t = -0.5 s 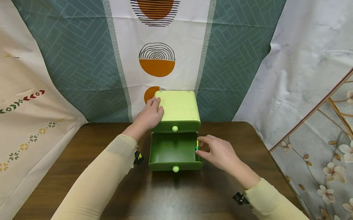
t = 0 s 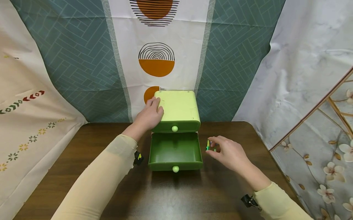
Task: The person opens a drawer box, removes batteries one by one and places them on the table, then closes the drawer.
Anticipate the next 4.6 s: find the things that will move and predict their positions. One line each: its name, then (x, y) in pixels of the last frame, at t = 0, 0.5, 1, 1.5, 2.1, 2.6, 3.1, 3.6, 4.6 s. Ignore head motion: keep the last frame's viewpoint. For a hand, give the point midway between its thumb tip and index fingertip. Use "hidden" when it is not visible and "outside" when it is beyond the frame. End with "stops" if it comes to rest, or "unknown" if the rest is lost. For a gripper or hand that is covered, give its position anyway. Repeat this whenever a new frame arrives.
green and yellow battery: (208, 145) (216, 145) (221, 148) (221, 151) (220, 154) stops
right hand: (206, 147) (214, 147) (219, 148) (219, 153) stops

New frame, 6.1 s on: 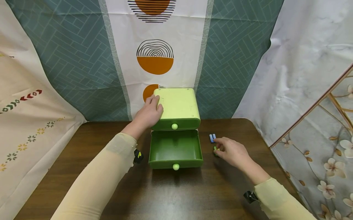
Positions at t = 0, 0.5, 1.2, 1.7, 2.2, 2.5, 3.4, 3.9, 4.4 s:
right hand: (212, 147) (210, 147) (202, 149) (194, 154) (187, 160) (184, 162) (177, 169) stops

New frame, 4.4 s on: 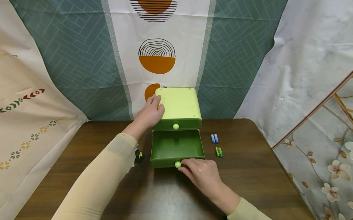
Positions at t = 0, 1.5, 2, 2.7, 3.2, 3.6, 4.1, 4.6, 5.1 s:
green drawer with round knob: (177, 149) (177, 140) (176, 138) (176, 135) stops
right hand: (178, 167) (175, 149) (174, 143) (174, 139) (174, 140) (176, 140) (180, 142) (179, 142) (174, 140)

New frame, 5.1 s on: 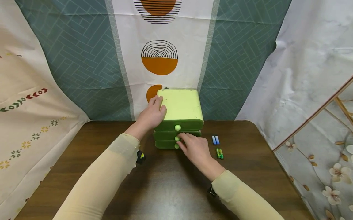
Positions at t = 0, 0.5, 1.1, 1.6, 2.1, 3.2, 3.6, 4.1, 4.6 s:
right hand: (176, 141) (175, 139) (175, 138) (175, 140) (176, 145) (175, 149) stops

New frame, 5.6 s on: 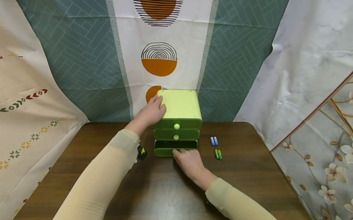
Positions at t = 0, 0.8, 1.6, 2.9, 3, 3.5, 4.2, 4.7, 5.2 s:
green drawer with round knob: (176, 149) (176, 150) (176, 153) (177, 158) stops
red-orange battery: hidden (168, 143) (168, 146) (169, 152) (168, 152) (168, 155) stops
right hand: (174, 156) (175, 159) (176, 165) (178, 173) (178, 173) (178, 177) (176, 178) (175, 169) (174, 159)

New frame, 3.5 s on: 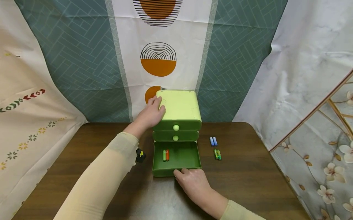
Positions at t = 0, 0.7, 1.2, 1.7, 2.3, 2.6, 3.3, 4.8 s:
right hand: (178, 177) (176, 178) (175, 169) (173, 159) (171, 155) (169, 154) (167, 155) (166, 160)

